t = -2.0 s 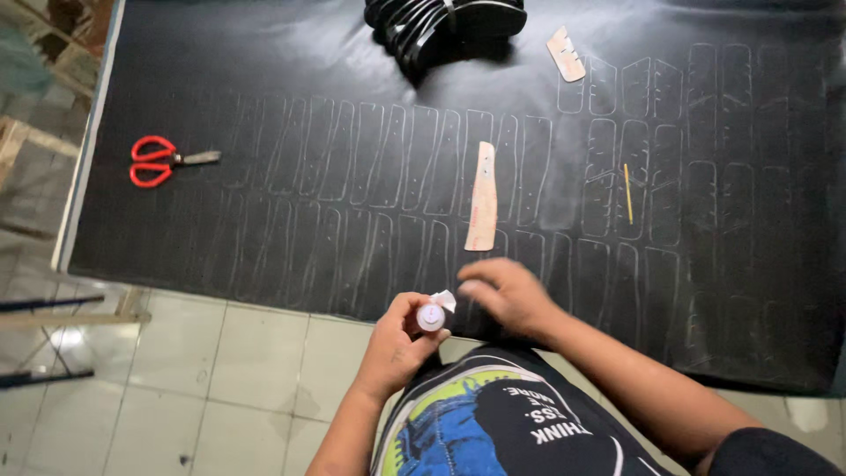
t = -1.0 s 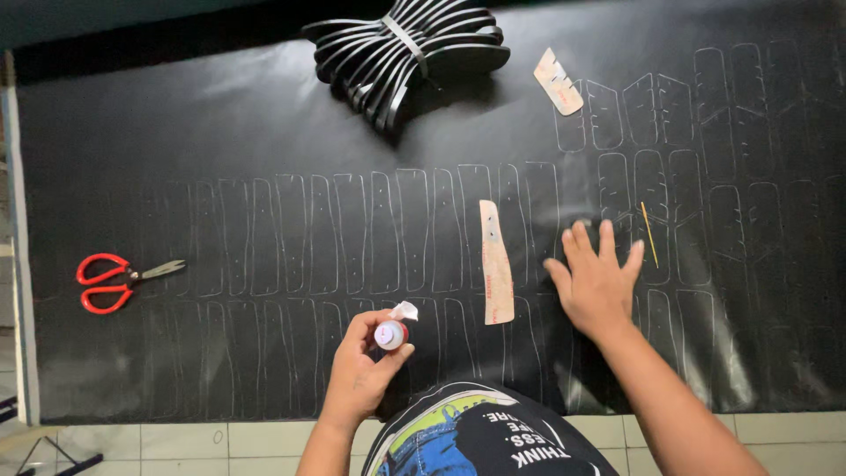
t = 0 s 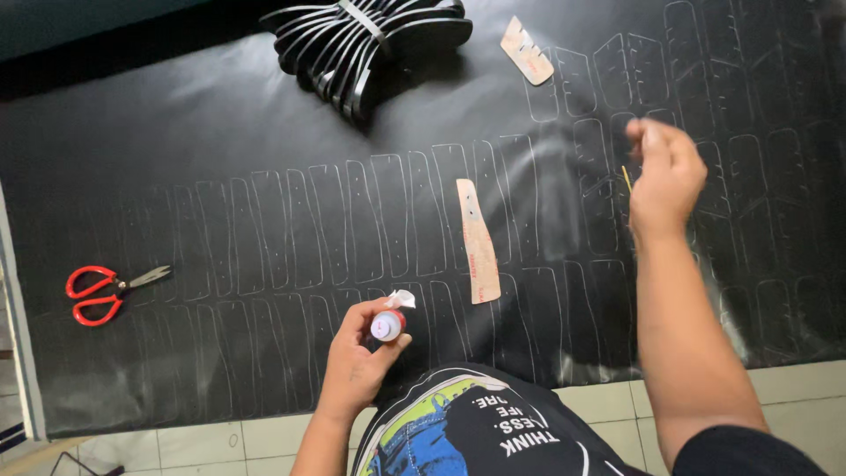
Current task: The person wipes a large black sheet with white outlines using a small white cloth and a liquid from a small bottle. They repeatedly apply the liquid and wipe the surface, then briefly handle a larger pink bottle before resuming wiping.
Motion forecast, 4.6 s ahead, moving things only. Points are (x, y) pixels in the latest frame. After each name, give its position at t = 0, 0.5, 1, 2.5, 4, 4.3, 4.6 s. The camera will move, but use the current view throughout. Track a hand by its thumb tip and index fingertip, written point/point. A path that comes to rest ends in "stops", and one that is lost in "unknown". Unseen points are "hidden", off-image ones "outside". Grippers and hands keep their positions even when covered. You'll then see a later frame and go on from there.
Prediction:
small bottle with white cap: (387, 325) (395, 338) (303, 411) outside outside stops
small white cloth: (400, 299) (409, 310) (325, 369) outside hidden (41, 281) (38, 288)
left hand: (406, 339)/(390, 308) (416, 354)/(401, 317) (331, 423)/(308, 388) outside outside outside outside
right hand: (651, 134)/(641, 129) (470, 290)/(461, 273) (349, 339)/(349, 343) (6, 349)/(18, 351) (35, 257)/(58, 251) (30, 263)/(53, 254) (30, 284)/(53, 268)

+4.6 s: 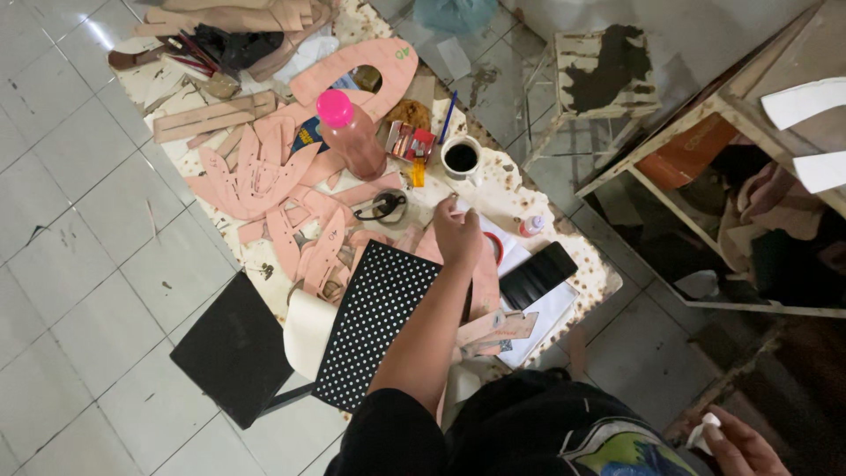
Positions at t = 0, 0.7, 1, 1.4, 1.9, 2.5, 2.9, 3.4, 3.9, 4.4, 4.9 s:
small white cloth: (703, 431) (693, 409) (699, 403) hidden hidden outside stops
translucent pink bottle: (353, 143) (351, 143) (349, 135) (350, 141) (510, 223) outside outside outside outside outside outside
bright pink bottle cap: (334, 108) (338, 105) (340, 105) (319, 109) (468, 172) outside outside outside outside outside outside
left hand: (472, 210)/(454, 199) (375, 139)/(317, 129) (375, 120)/(301, 117) (381, 120)/(309, 100) (528, 251)/(508, 175) outside outside outside outside outside outside
right hand: (713, 431)/(718, 418) (690, 389)/(689, 386) (688, 386)/(685, 383) (695, 443)/(677, 430) outside outside outside outside outside outside outside

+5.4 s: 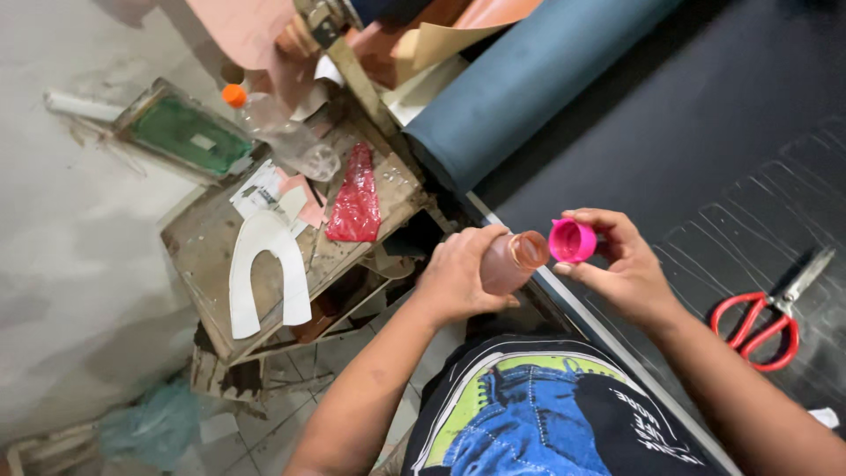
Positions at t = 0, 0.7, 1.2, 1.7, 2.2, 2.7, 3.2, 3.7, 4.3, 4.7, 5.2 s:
translucent pink bottle: (506, 263) (460, 274) (450, 273) (448, 269) (446, 270) (445, 269) (447, 274) (429, 244) (361, 162) (353, 167) (363, 172)
bright pink bottle cap: (572, 241) (546, 260) (541, 264) (539, 262) (537, 262) (536, 262) (538, 262) (552, 258) (597, 256) (591, 257) (556, 280)
left hand: (513, 307)/(504, 229) (489, 304)/(493, 237) (482, 296)/(497, 238) (481, 287)/(498, 237) (481, 284)/(499, 237) (480, 282)/(498, 237) (481, 289)/(494, 235) (462, 270)/(411, 220) (400, 163)/(333, 149) (394, 171)/(315, 162) (529, 260)/(558, 255)
right hand: (563, 270)/(575, 218) (536, 284)/(549, 240) (531, 288)/(542, 243) (529, 286)/(540, 243) (528, 285)/(537, 244) (526, 284)/(536, 243) (528, 286)/(536, 243) (543, 284)/(554, 240) (583, 277)/(609, 242) (578, 279)/(603, 240) (549, 310)/(569, 258)

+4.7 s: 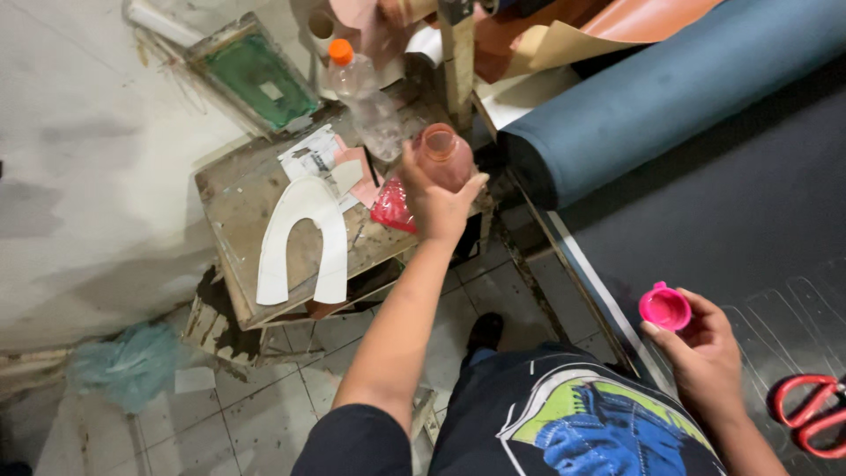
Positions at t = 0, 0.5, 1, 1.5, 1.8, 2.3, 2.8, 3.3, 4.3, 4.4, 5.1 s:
small white cloth: outside outside outside (770, 411) (676, 335) (411, 228) (385, 195) (391, 194) (389, 196) stops
bright pink bottle cap: (665, 308) (636, 325) (640, 330) (545, 299) (470, 270) (378, 212) (389, 210) (394, 212) (378, 209) (370, 215) (362, 212)
left hand: (481, 175)/(403, 147) (613, 299)/(636, 300) (624, 305)/(647, 306) (523, 288)/(543, 280) (446, 265)/(464, 252) (359, 202)/(376, 200) (377, 196)/(391, 198) (389, 200)/(400, 206) (366, 194)/(379, 195) (358, 200)/(373, 204) (370, 222)/(367, 198)
right hand: (649, 328)/(679, 293) (625, 355)/(658, 307) outside unknown

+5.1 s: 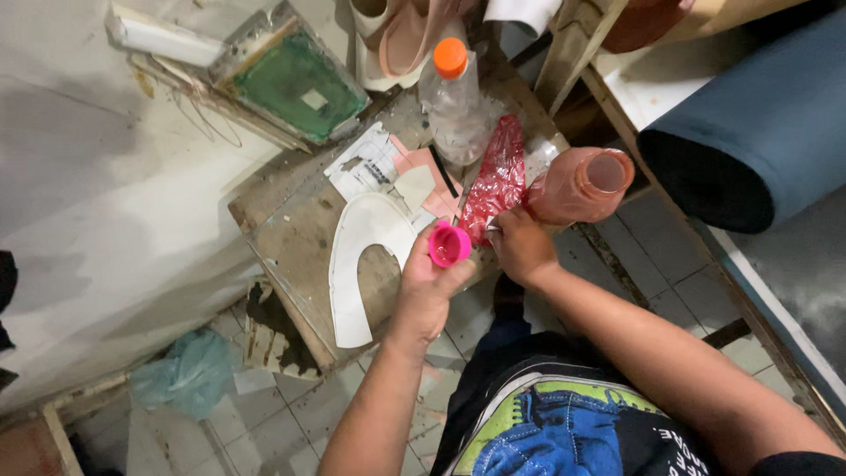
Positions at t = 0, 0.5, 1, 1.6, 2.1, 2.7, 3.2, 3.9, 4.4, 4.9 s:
small white cloth: (490, 233) (494, 252) (493, 256) (490, 256) (498, 259) (518, 270) (575, 280) (540, 274) (530, 263) (512, 277)
bright pink bottle cap: (448, 245) (465, 224) (465, 227) (453, 251) (484, 221) (478, 222) hidden (464, 208) (464, 250) (472, 260)
left hand: (464, 259)/(448, 223) (487, 237)/(456, 198) (484, 241)/(458, 210) (472, 263)/(446, 233) (504, 238)/(476, 196) (501, 239)/(474, 201) unknown
right hand: (487, 231)/(493, 223) (496, 237)/(494, 225) (494, 238)/(496, 229) (499, 241)/(505, 237) (507, 251)/(502, 241) (525, 260)/(524, 256) (578, 245)/(567, 242) (533, 253)/(536, 253) (523, 256)/(526, 249) (519, 264)/(512, 247)

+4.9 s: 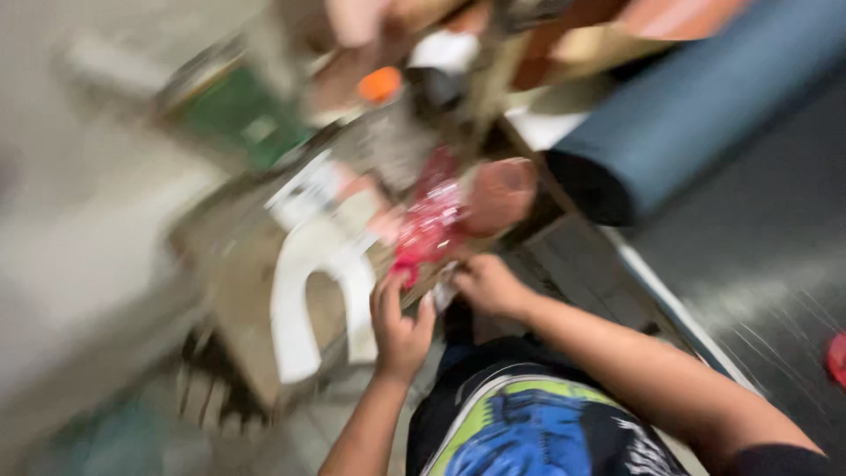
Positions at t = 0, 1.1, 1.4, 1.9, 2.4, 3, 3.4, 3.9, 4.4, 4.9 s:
small white cloth: (444, 287) outside outside outside outside outside outside outside outside outside
left hand: (427, 298)/(406, 273) outside outside outside outside outside outside outside stops
right hand: (449, 275)/(442, 260) outside outside outside outside outside outside outside outside outside

